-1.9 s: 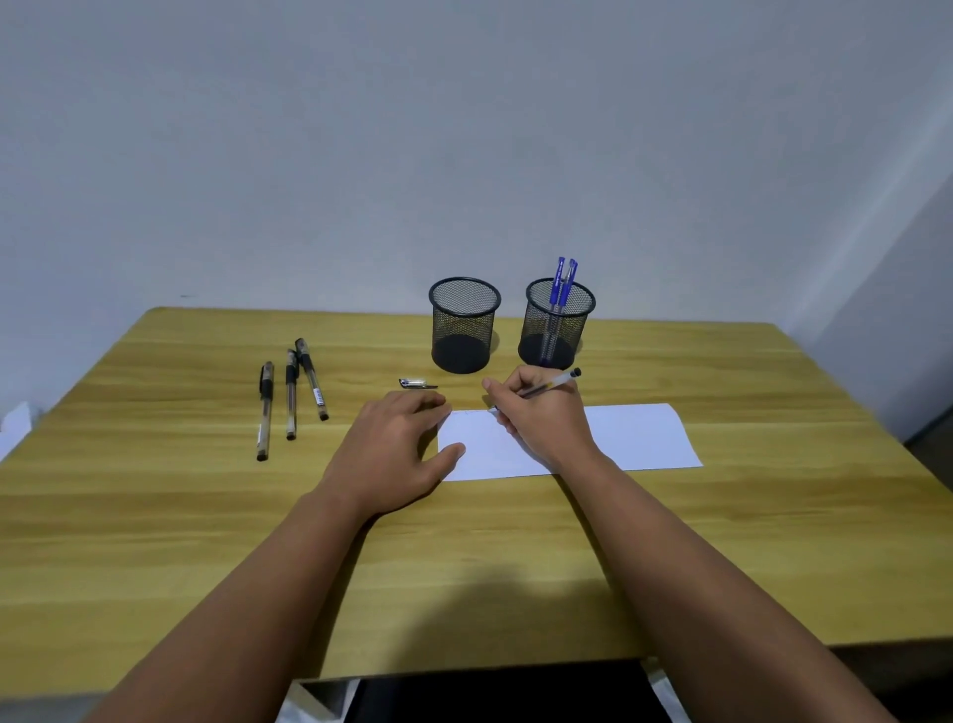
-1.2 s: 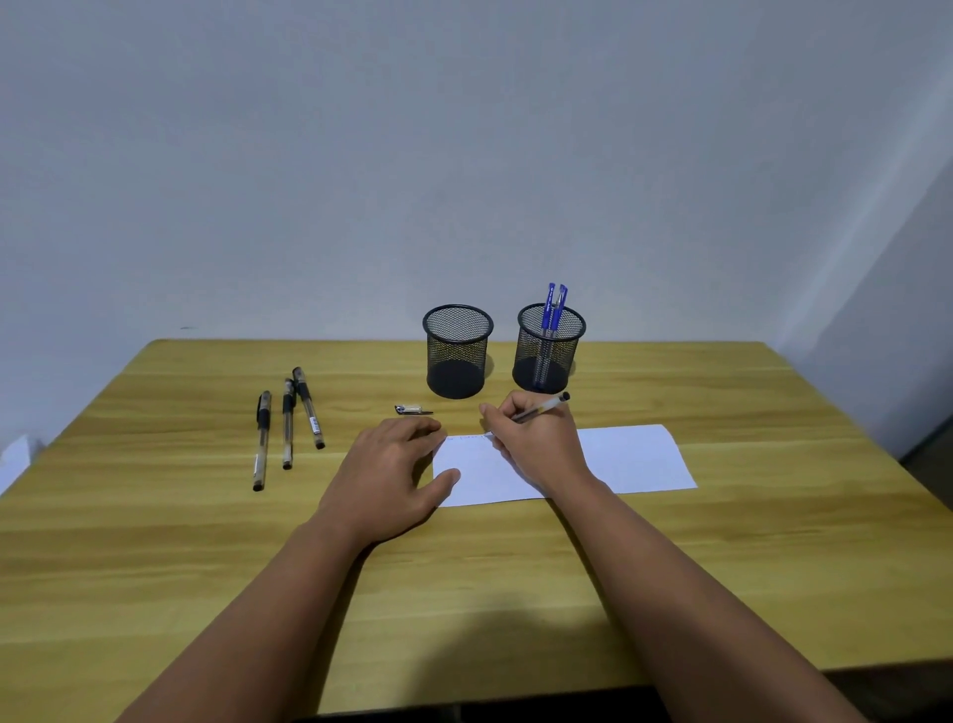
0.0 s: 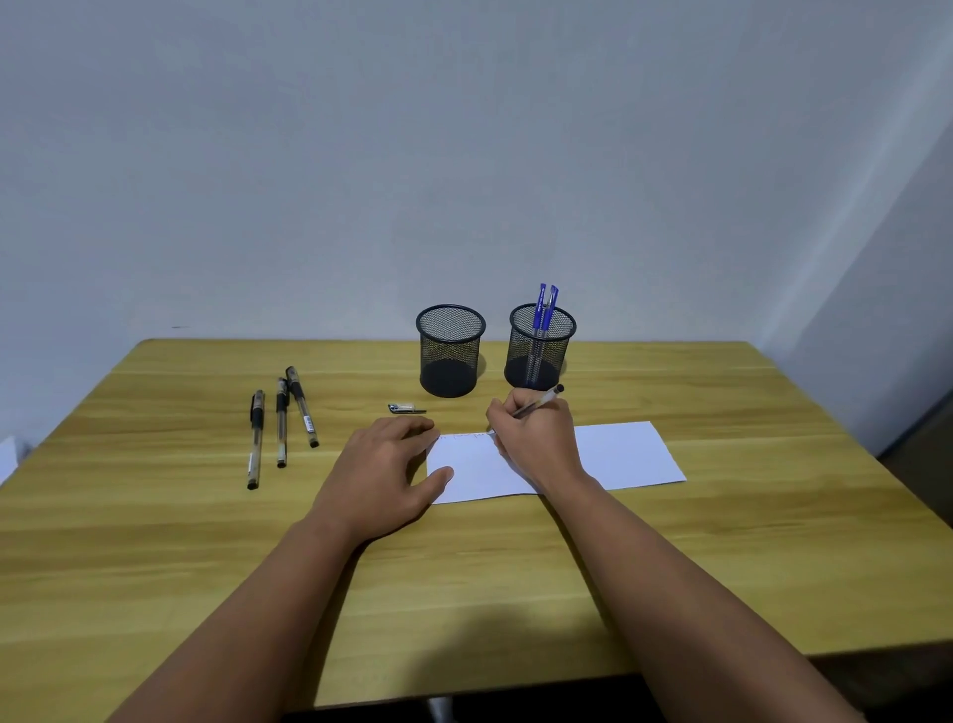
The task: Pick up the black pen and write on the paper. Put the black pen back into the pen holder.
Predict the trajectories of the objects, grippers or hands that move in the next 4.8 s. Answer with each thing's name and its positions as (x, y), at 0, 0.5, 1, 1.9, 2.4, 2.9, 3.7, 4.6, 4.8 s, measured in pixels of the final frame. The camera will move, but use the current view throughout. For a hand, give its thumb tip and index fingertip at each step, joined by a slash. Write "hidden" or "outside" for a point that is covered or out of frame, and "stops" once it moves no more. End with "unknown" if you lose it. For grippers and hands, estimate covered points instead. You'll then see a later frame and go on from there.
black pen: (529, 408) (531, 406) (554, 398) (523, 380) (500, 398) (510, 383) (573, 300) (568, 268) (560, 257)
pen cap: (405, 408) (405, 408) (405, 408) (412, 404) (443, 396) hidden hidden hidden hidden
left hand: (446, 470)/(437, 433) (447, 468)/(439, 430) (445, 467)/(438, 433) (404, 400)/(410, 401) (429, 393)/(435, 396) (469, 356)/(473, 353) (516, 285)/(512, 261) (555, 337)/(521, 274) (544, 327)/(521, 265)
right hand: (491, 403)/(501, 432) (496, 401)/(509, 432) (510, 385)/(514, 409) (524, 378)/(518, 381) (508, 401)/(507, 396) (513, 400)/(508, 395) (567, 310)/(566, 310) (558, 276)/(568, 270) (550, 264)/(559, 256)

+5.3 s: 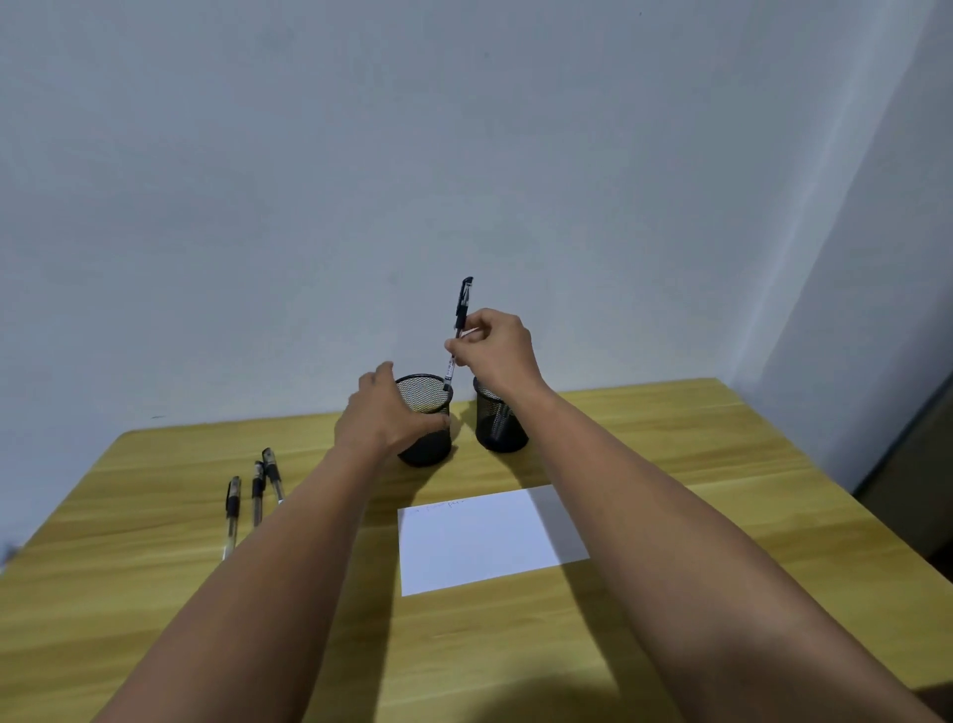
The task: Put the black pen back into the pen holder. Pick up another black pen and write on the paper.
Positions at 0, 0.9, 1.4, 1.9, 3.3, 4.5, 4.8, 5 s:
black pen: (457, 334) (419, 407) stops
black pen: (276, 480) (276, 480) (285, 487) (381, 380) (514, 479) stops
left hand: (450, 418)/(387, 367) (274, 459)/(278, 433) (248, 488)/(249, 458) (357, 414)/(366, 414) (436, 551)/(426, 512) stops
right hand: (449, 345)/(456, 335) (335, 438)/(335, 446) (289, 495)/(317, 482) (389, 360)/(381, 382) (464, 459)/(478, 497) (472, 470)/(480, 496) (484, 470)/(492, 496) (482, 473)/(494, 500)

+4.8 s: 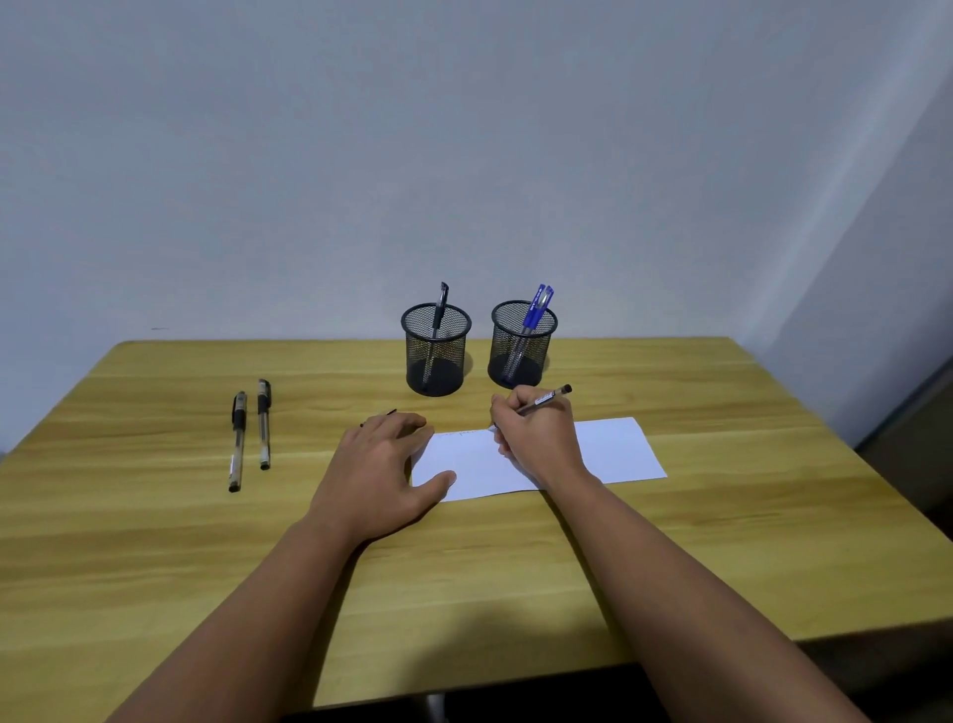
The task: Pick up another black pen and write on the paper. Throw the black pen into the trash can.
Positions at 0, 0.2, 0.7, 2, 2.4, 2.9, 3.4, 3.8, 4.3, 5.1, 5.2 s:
black pen: (532, 407) (529, 408) (532, 406) (567, 372) (579, 354) (498, 397) (480, 398) (487, 397) (596, 393) outside outside
pen cap: (380, 417) (380, 417) (380, 417) (380, 417) (378, 419) (382, 410) (418, 399) hidden hidden hidden hidden
left hand: (447, 474)/(433, 435) (449, 474)/(435, 433) (450, 472)/(434, 432) (446, 474)/(432, 432) (373, 420)/(364, 403) (368, 410)/(375, 407) (402, 402)/(410, 402) (429, 367)/(438, 363) (542, 345)/(554, 338) outside/(924, 542) outside/(917, 540)
right hand: (497, 401)/(504, 427) (495, 404)/(505, 430) (503, 403)/(518, 428) (521, 358)/(539, 384) (549, 344)/(546, 353) (500, 400)/(498, 395) (490, 401)/(489, 399) (499, 408)/(492, 404) (602, 403)/(596, 398) outside outside

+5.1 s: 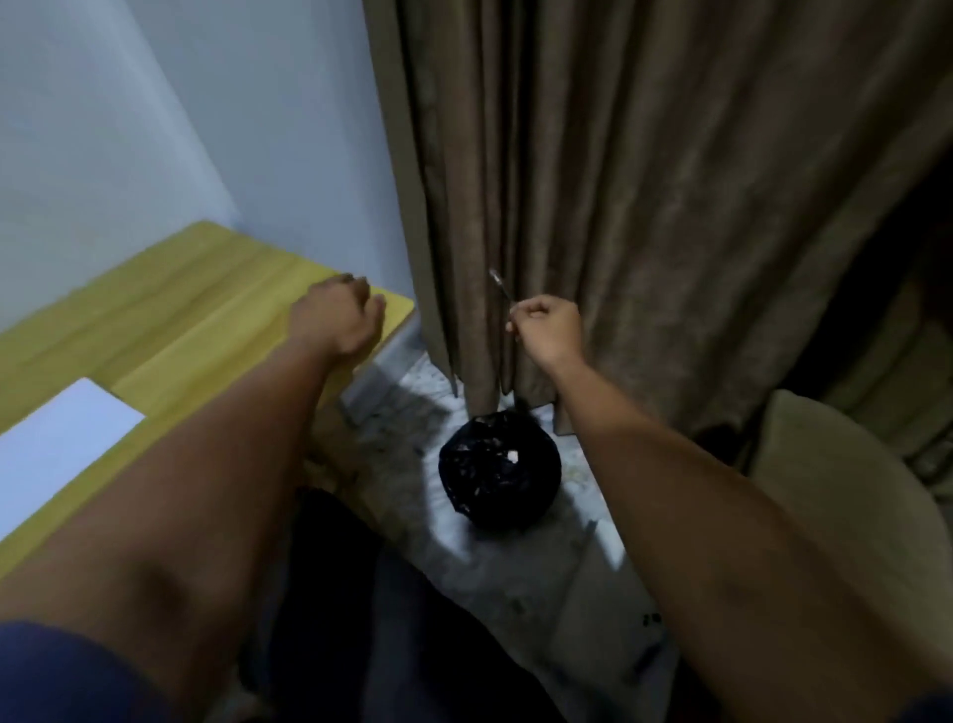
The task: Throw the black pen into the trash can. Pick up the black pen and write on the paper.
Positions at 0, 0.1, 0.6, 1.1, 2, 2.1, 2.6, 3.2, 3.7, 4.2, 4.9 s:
black pen: (512, 303) (527, 331) hidden hidden hidden hidden hidden hidden hidden hidden hidden
left hand: (381, 295)/(362, 303) (375, 303)/(362, 304) (373, 301)/(363, 285) (371, 303)/(360, 295) outside outside outside outside outside outside outside
right hand: (513, 319)/(510, 323) (528, 348)/(525, 354) (514, 394)/(534, 396) (492, 336)/(492, 345) outside outside outside outside outside outside outside

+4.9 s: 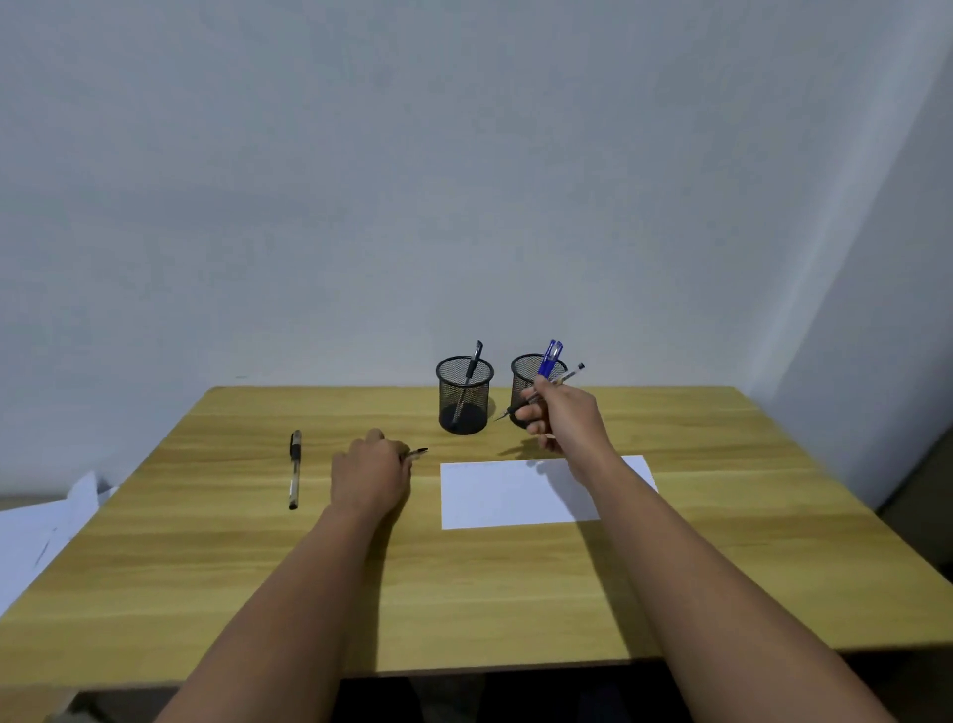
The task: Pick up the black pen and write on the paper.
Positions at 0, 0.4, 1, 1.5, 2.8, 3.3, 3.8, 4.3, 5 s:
black pen: (542, 392) (544, 426) (545, 439) (553, 441) (561, 444) (565, 442) (566, 442) (566, 441) (553, 400)
left hand: (409, 453)/(404, 448) (439, 477)/(441, 461) (459, 503)/(451, 466) (458, 495)/(448, 462) (458, 497)/(449, 464) (457, 498)/(448, 464) (458, 498)/(449, 466) (457, 498)/(448, 465) (404, 449)/(396, 431)
right hand: (537, 380)/(524, 397) (528, 416)/(520, 425) (515, 421)/(520, 449) (523, 433)/(537, 457) (532, 440)/(543, 463) (538, 440)/(548, 461) (541, 440)/(555, 461) (545, 440)/(562, 462) (539, 389)/(531, 395)

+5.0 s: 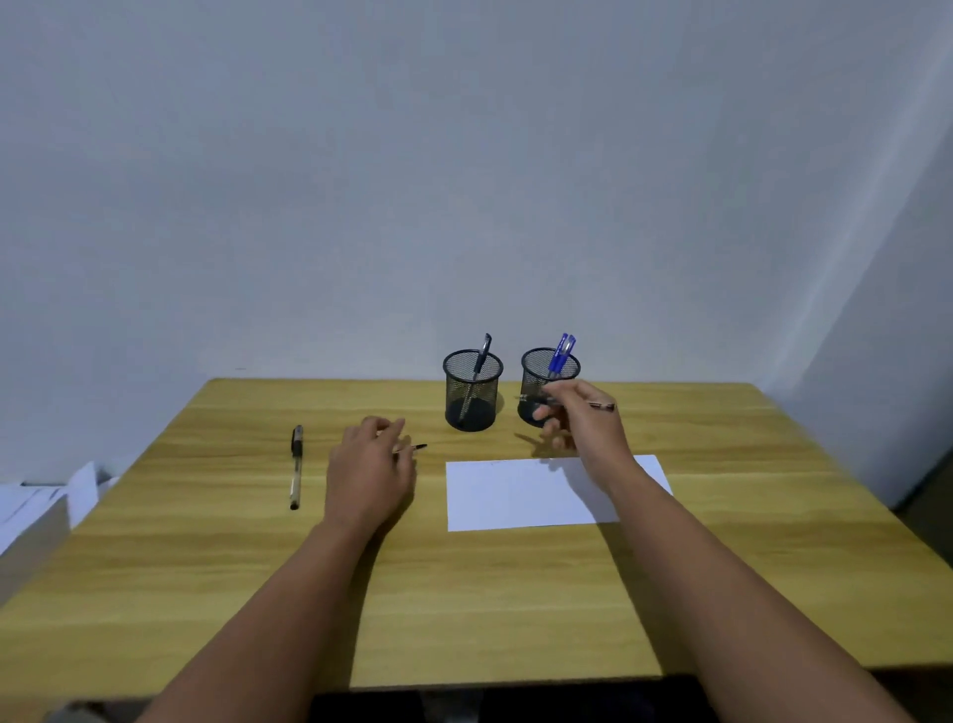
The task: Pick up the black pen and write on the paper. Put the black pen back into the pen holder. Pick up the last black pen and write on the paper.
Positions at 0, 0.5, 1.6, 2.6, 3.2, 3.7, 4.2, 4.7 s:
black pen: (566, 401) (501, 440) (516, 384) (486, 371) (481, 382) stops
black pen: (295, 467) (295, 467) (295, 467) (295, 467) (295, 467) (316, 461) (451, 356) (596, 362)
left hand: (408, 449)/(400, 429) (420, 441)/(428, 436) (463, 359)/(467, 333) (492, 401)/(442, 353) (290, 435)/(303, 415) (288, 444)/(297, 439) (421, 390)/(411, 413) (411, 446)/(403, 452)
right hand: (551, 388)/(542, 394) (508, 438)/(505, 441) (512, 392)/(512, 398) (483, 343)/(498, 325) (326, 462)/(339, 462) (318, 471)/(339, 467) (443, 341)/(427, 374) (578, 349)/(567, 380)

